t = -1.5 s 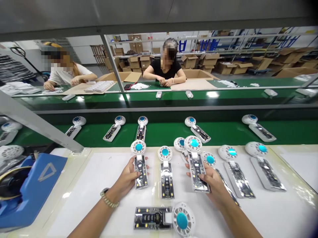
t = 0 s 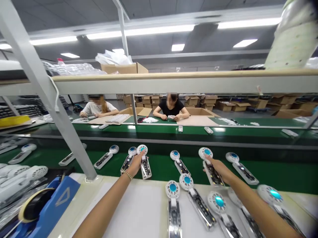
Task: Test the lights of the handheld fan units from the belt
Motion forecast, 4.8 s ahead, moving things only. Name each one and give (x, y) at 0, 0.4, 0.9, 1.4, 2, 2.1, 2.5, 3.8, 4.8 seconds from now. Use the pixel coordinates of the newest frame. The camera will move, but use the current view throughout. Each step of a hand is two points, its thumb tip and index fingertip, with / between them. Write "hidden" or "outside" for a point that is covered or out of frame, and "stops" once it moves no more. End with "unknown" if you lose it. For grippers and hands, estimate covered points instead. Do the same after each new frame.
white handheld fan with blue hub: (144, 162) (69, 151) stops
white handheld fan with blue hub: (211, 167) (186, 163) (152, 159) (116, 154) stops
white handheld fan with blue hub: (128, 160) (124, 160) (117, 171) (143, 200) (147, 203) (147, 204) (148, 203) stops
white handheld fan with blue hub: (179, 163) (179, 163) (183, 162) (203, 203) (204, 200) (204, 201) (203, 200) (202, 204) (203, 206)
left hand: (144, 153)/(149, 159) (127, 156)/(126, 155) (123, 168)/(123, 164) (146, 204)/(145, 191) (149, 211)/(151, 195) (149, 212)/(151, 195) (150, 211)/(152, 197) (151, 211)/(151, 197) (150, 216)/(151, 196)
right hand: (205, 161)/(205, 167) (182, 156)/(183, 156) (180, 162)/(179, 164) (207, 205)/(202, 189) (207, 206)/(204, 190) (207, 206)/(205, 191) (207, 206)/(205, 190) (204, 211)/(203, 193) (204, 213)/(202, 194)

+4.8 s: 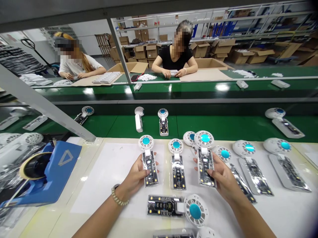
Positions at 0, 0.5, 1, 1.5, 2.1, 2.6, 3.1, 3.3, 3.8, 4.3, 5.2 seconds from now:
white handheld fan with blue hub: (149, 162) (149, 162) (148, 163) (146, 151) (76, 120) stops
white handheld fan with blue hub: (206, 159) (207, 160) (208, 162) (222, 152) (81, 111) stops
white handheld fan with blue hub: (163, 122) (163, 122) (163, 122) (163, 122) (127, 121) (131, 130) (151, 162) stops
white handheld fan with blue hub: (284, 123) (284, 123) (284, 123) (284, 123) (241, 122) (231, 129) (206, 153) (203, 153) stops
left hand: (152, 171)/(152, 154) (153, 171)/(153, 154) (152, 172)/(153, 154) (150, 130)/(156, 146) (132, 125)/(125, 121) (140, 132)/(138, 130) (156, 163)/(153, 153) (154, 165)/(152, 153) stops
right hand: (208, 167)/(205, 149) (208, 167)/(204, 149) (207, 167)/(204, 149) (212, 129)/(198, 147) (232, 113)/(232, 112) (225, 126)/(221, 124) (207, 154)/(203, 143) (204, 156)/(200, 145) stops

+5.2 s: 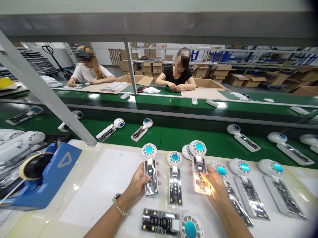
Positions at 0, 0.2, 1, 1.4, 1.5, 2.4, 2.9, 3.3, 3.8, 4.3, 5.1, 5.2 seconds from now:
white handheld fan with blue hub: (151, 170) (151, 170) (151, 169) (152, 170) (152, 170) (152, 170) (154, 172) (136, 166) (143, 125) (129, 132) stops
white handheld fan with blue hub: (200, 167) (200, 168) (201, 168) (200, 168) (199, 168) (199, 169) (199, 169) (191, 153) (184, 140) stops
white handheld fan with blue hub: (243, 138) (243, 138) (243, 138) (243, 138) (243, 138) (243, 138) (243, 138) (243, 138) (243, 138) (186, 128) (162, 178) (161, 177)
white handheld fan with blue hub: (290, 148) (290, 148) (290, 148) (290, 148) (290, 148) (290, 148) (290, 148) (290, 148) (290, 148) (267, 163) (223, 192) (213, 186)
left hand: (153, 175)/(153, 163) (153, 175)/(153, 163) (154, 176)/(152, 162) (154, 179)/(153, 162) (154, 180)/(153, 162) (153, 180)/(153, 162) (156, 184)/(156, 164) (130, 153)/(139, 172) (143, 123)/(137, 125) (179, 128)/(177, 128) (153, 170)/(151, 160) (155, 175)/(153, 163)

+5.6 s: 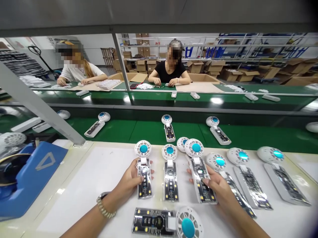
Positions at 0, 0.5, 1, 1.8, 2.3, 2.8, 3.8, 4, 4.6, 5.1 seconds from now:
white handheld fan with blue hub: (144, 170) (144, 168) (146, 167) (146, 167) (146, 167) (148, 166) (145, 170) (145, 170) (143, 172) (145, 130)
white handheld fan with blue hub: (200, 172) (200, 172) (200, 169) (199, 170) (200, 169) (201, 168) (201, 172) (203, 171) (204, 176) (204, 129)
left hand: (147, 175)/(146, 160) (149, 176)/(148, 161) (149, 175)/(148, 160) (149, 175)/(148, 161) (149, 175)/(147, 161) (150, 178)/(148, 161) (148, 180)/(147, 161) (148, 179)/(147, 161) (147, 174)/(147, 162) (150, 125)/(148, 129)
right hand: (203, 176)/(195, 161) (203, 176)/(198, 162) (204, 175)/(200, 161) (204, 174)/(201, 161) (204, 175)/(200, 161) (206, 180)/(199, 160) (205, 179)/(198, 161) (206, 180)/(198, 160) (208, 178)/(197, 165) (196, 123)/(192, 131)

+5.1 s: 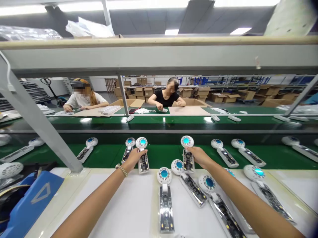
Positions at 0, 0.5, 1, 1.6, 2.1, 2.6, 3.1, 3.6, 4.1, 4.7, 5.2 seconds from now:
white handheld fan with blue hub: (143, 155) (45, 154) stops
white handheld fan with blue hub: (188, 153) (107, 153) stops
white handheld fan with blue hub: (128, 149) (121, 151) (126, 170) (138, 194) (137, 193) (138, 193) (138, 190) (138, 190) stops
white handheld fan with blue hub: (224, 153) (216, 153) (203, 170) (193, 189) (192, 192) stops
left hand: (147, 149)/(145, 153) (127, 150)/(120, 150) (131, 168)/(129, 164) (140, 200)/(140, 185) (141, 201)/(141, 186) (141, 201)/(142, 186) (140, 199)/(141, 185) (141, 199)/(140, 185) (141, 203)/(141, 185) stops
right hand: (186, 147)/(184, 154) (213, 152)/(219, 156) (204, 167)/(201, 161) (195, 192)/(197, 179) (196, 194)/(197, 180) (196, 194)/(196, 181) (196, 194)/(198, 181) (196, 193)/(199, 181) (196, 196)/(196, 180) stops

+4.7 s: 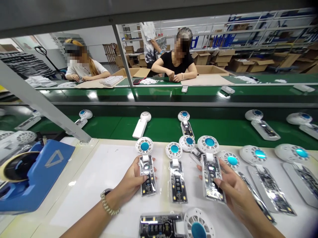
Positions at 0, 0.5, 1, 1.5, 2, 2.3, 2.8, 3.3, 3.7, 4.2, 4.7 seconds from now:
white handheld fan with blue hub: (147, 167) (148, 167) (137, 181) (137, 115) (94, 123) stops
white handheld fan with blue hub: (211, 169) (211, 168) (230, 189) (202, 120) stops
white handheld fan with blue hub: (186, 124) (186, 124) (186, 124) (186, 124) (151, 124) (145, 140) (140, 165) (140, 167) (141, 167) stops
white handheld fan with blue hub: (261, 124) (261, 124) (261, 124) (261, 124) (238, 118) (283, 168) (230, 175) (218, 172) (220, 172) (222, 170) (220, 172)
left hand: (151, 177)/(149, 159) (150, 176)/(149, 159) (134, 152)/(146, 167) (141, 114)/(136, 117) (156, 120)/(154, 121) (151, 133)/(151, 134) (144, 166)/(144, 153) (145, 171)/(146, 157) stops
right hand: (215, 173)/(214, 155) (215, 173)/(213, 155) (238, 168)/(215, 189) (207, 110)/(207, 110) (214, 118)/(212, 122) (222, 145)/(215, 137) (220, 168)/(220, 152) (219, 171)/(218, 155) stops

